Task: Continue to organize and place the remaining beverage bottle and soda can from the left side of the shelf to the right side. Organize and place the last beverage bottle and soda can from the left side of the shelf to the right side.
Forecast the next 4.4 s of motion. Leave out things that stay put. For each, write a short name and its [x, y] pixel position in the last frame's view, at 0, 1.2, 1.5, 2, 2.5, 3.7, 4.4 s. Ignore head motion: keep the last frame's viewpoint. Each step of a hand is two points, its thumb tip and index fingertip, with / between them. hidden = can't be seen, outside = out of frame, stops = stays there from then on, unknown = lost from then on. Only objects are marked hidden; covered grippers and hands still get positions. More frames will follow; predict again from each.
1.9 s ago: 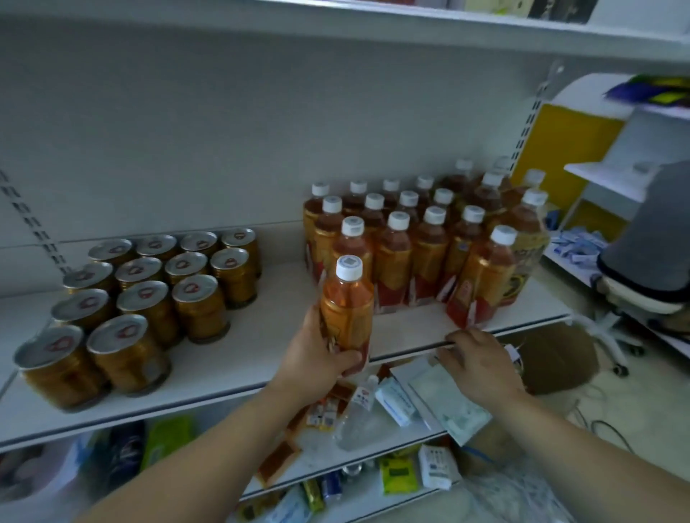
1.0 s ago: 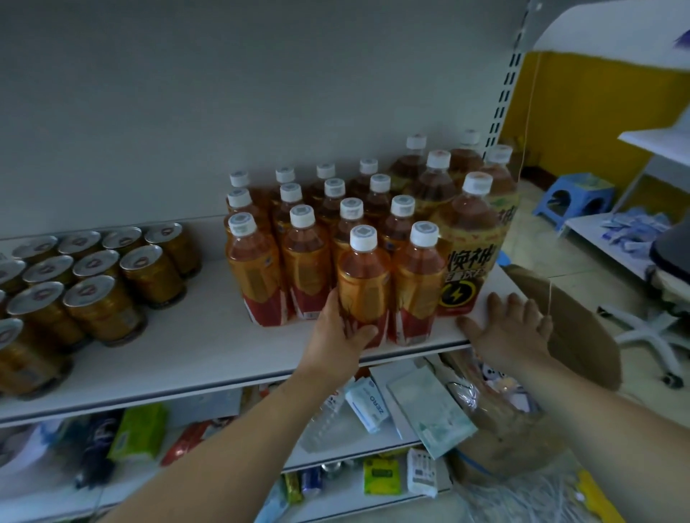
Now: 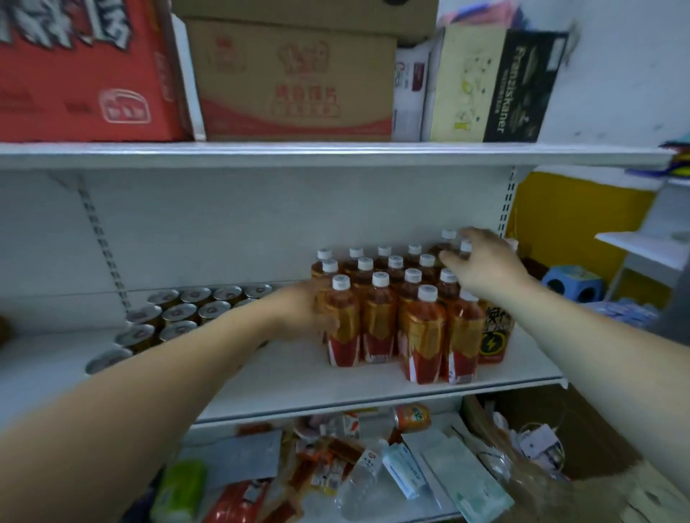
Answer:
amber drink bottle with white cap: hidden outside outside outside outside outside [275, 353]
amber drink bottle with white cap: hidden outside outside outside outside [57, 444] [355, 355]
left hand: [342, 319]/[342, 285] outside outside outside outside [29, 411]/[62, 362] [292, 378]/[288, 335]
right hand: [440, 249]/[459, 230] outside outside outside outside [42, 394]/[97, 361] [339, 336]/[366, 312]

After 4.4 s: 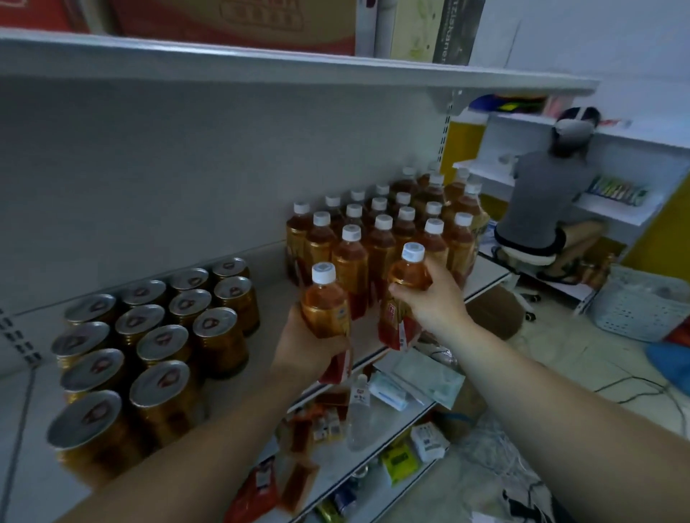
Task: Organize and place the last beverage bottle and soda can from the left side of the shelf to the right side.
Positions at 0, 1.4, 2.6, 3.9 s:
amber drink bottle with white cap: [327, 321] [360, 294] [366, 292] [372, 292]
amber drink bottle with white cap: [404, 298] [402, 277] stops
left hand: [351, 340]/[317, 302] [379, 320]/[338, 289] [389, 313]/[344, 283] [311, 232]/[330, 244]
right hand: [388, 284]/[402, 255] [413, 265]/[403, 240] [401, 258]/[391, 227] [383, 233]/[359, 210]

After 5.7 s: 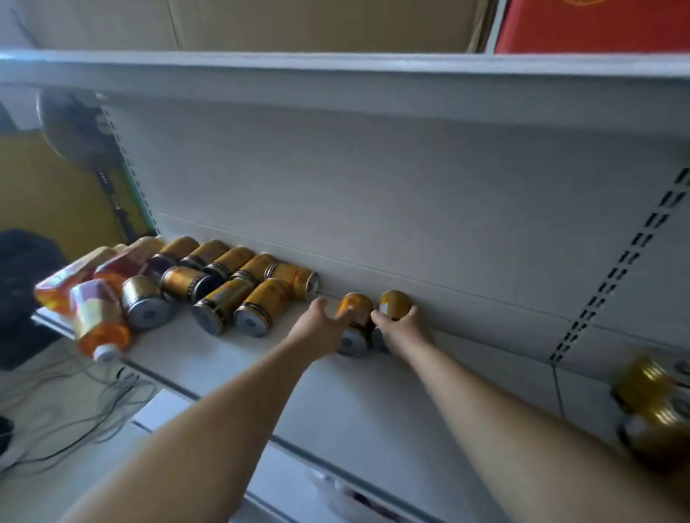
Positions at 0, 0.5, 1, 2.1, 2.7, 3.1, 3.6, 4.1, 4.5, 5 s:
gold drink can: [354, 322] [364, 334] [533, 522] outside outside outside stops
gold drink can: [392, 316] [435, 366] outside outside outside outside outside outside stops
left hand: [353, 307]/[323, 299] [353, 331]/[360, 323] [520, 498]/[562, 482] outside outside outside outside/[682, 379] outside/[666, 369] outside/[657, 364] outside
right hand: [372, 308]/[402, 310] [436, 356]/[426, 355] outside outside outside outside outside outside outside outside

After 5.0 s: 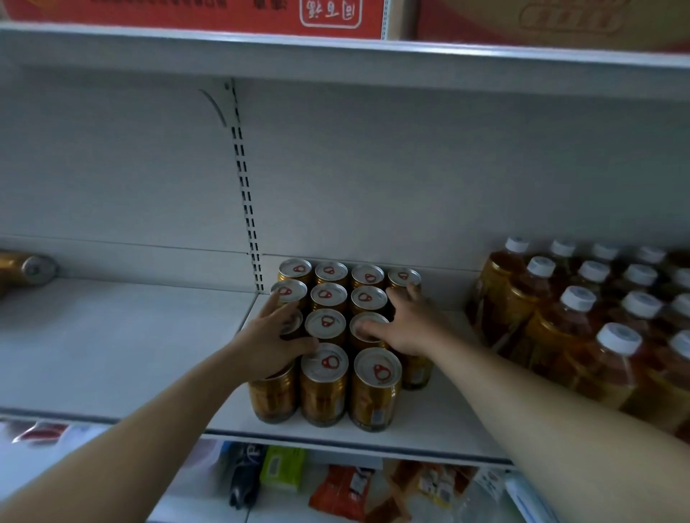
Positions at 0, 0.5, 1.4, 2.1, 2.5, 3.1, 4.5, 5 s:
gold drink can: hidden hidden outside outside outside outside [306, 320] [325, 303]
gold drink can: hidden hidden outside outside outside [8, 316] [426, 397] [421, 391]
left hand: [322, 339]/[311, 292] [330, 348]/[305, 302] [178, 369]/[175, 306] outside outside outside [309, 330]/[320, 279] [343, 313]/[325, 269]
right hand: [354, 323]/[386, 286] [354, 323]/[379, 284] [217, 305]/[257, 271] outside outside outside/[29, 302] [394, 390]/[434, 371] [383, 400]/[425, 337]

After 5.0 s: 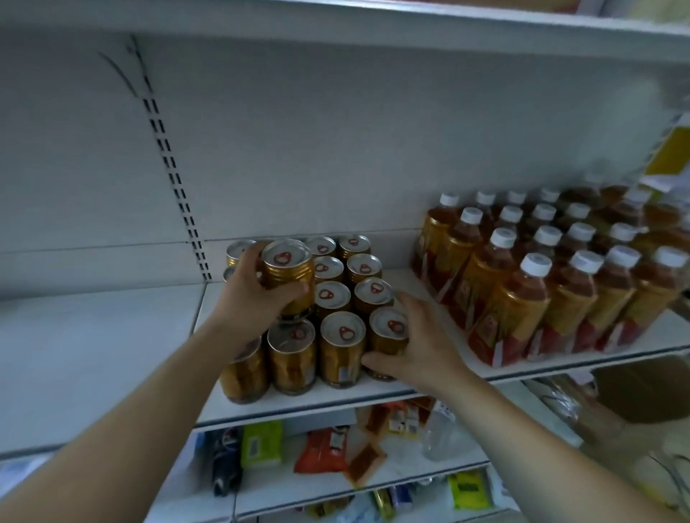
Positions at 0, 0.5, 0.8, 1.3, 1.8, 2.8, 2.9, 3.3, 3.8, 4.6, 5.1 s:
gold drink can: [288, 278] [234, 238] [241, 225] stops
amber drink bottle with white cap: outside outside outside outside outside outside outside outside outside outside [36, 308]
amber drink bottle with white cap: outside outside outside outside outside outside outside outside outside outside [136, 382]
left hand: [307, 285]/[282, 244] [251, 237]/[228, 209] [253, 233]/[234, 202] [242, 285]/[225, 289] [26, 415]/[14, 353] outside outside outside outside outside outside/[93, 296]
right hand: [357, 356]/[384, 294] [318, 324]/[326, 277] [318, 323]/[327, 276] [315, 320]/[327, 279] [45, 322]/[106, 264] outside outside outside outside outside [142, 342]/[207, 334]

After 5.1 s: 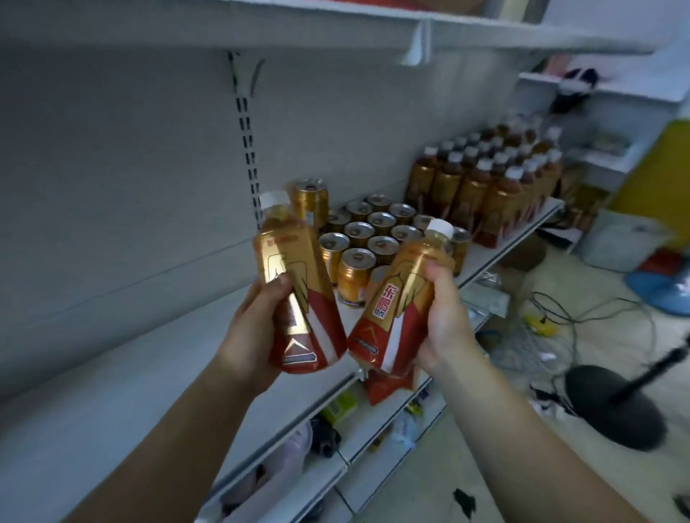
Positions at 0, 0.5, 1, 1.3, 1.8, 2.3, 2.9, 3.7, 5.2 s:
amber drink bottle with white cap: [298, 286] [535, 237] [536, 180] [479, 167] [434, 187] [423, 183] [431, 169] [431, 169] hidden
amber drink bottle with white cap: [402, 302] [630, 244] [571, 207] [529, 210] [503, 217] [495, 222] [437, 199] [439, 195] hidden
left hand: [290, 283]/[301, 274] [540, 222]/[517, 216] [544, 165]/[522, 153] [494, 155]/[460, 146] [435, 192]/[421, 173] [422, 188]/[402, 169] [435, 213]/[391, 205] [455, 201]/[423, 167] [268, 420]/[187, 392]
right hand: [416, 264]/[400, 267] [631, 215]/[636, 203] [563, 194]/[570, 172] [514, 209]/[527, 176] [501, 222]/[497, 190] [491, 234]/[495, 195] [432, 201]/[439, 172] [465, 157]/[453, 147] [221, 332]/[193, 285]

